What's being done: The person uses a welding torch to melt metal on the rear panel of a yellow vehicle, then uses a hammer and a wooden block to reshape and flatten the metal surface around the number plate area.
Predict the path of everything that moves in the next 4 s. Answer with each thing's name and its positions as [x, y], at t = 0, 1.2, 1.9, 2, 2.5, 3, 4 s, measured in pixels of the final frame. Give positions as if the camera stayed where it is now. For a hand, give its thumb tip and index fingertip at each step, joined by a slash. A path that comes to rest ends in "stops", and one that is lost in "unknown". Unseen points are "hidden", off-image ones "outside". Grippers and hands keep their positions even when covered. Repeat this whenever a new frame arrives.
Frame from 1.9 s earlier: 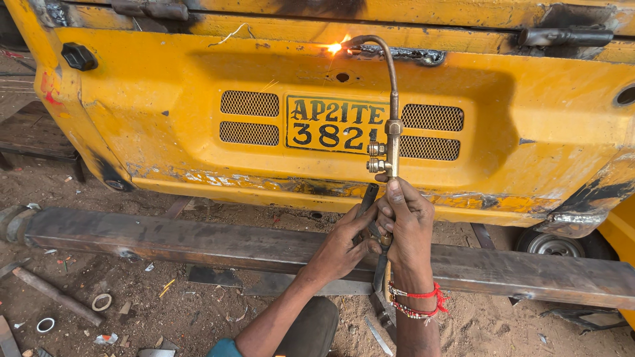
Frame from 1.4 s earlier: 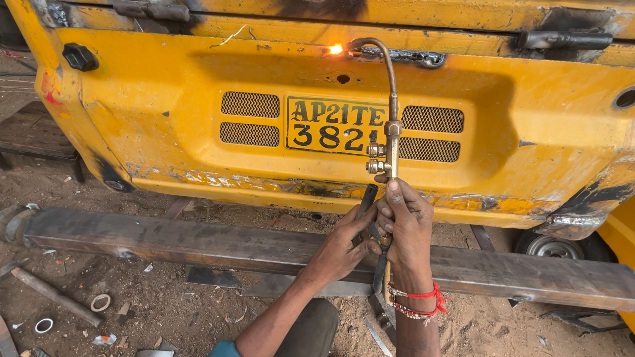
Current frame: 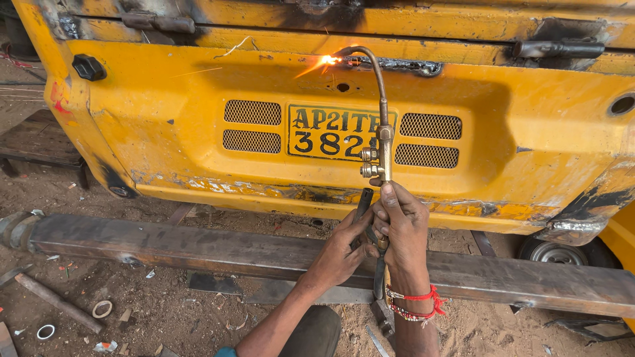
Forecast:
brass gas welding torch: [385, 160] [386, 158] [458, 190] [458, 191] [450, 185] [436, 189] [437, 187]
black and red gas lighter: [359, 215] [359, 214] [403, 236] [404, 237] [399, 234] [388, 240] [386, 238]
left hand: [381, 248]/[378, 203] [382, 247]/[379, 201] [423, 280]/[425, 225] [424, 282]/[425, 226] [422, 278]/[422, 222] [404, 257]/[410, 224] [399, 253]/[408, 222]
right hand: [387, 188]/[373, 183] [387, 187]/[373, 180] [452, 218]/[434, 208] [454, 220]/[436, 210] [447, 214]/[431, 207] [434, 217]/[414, 205] [432, 214]/[412, 200]

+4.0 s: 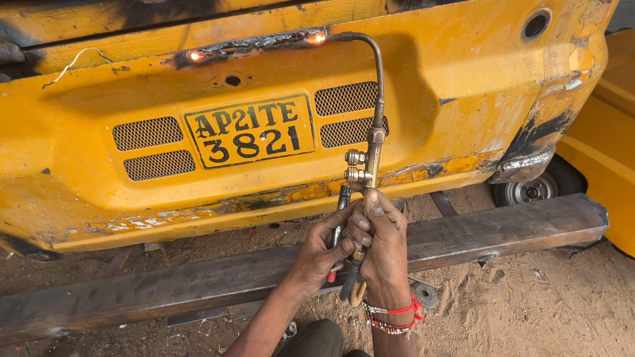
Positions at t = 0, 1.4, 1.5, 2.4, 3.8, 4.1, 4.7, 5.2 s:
brass gas welding torch: [373, 165] [371, 165] [370, 166] [368, 166] [364, 166] stops

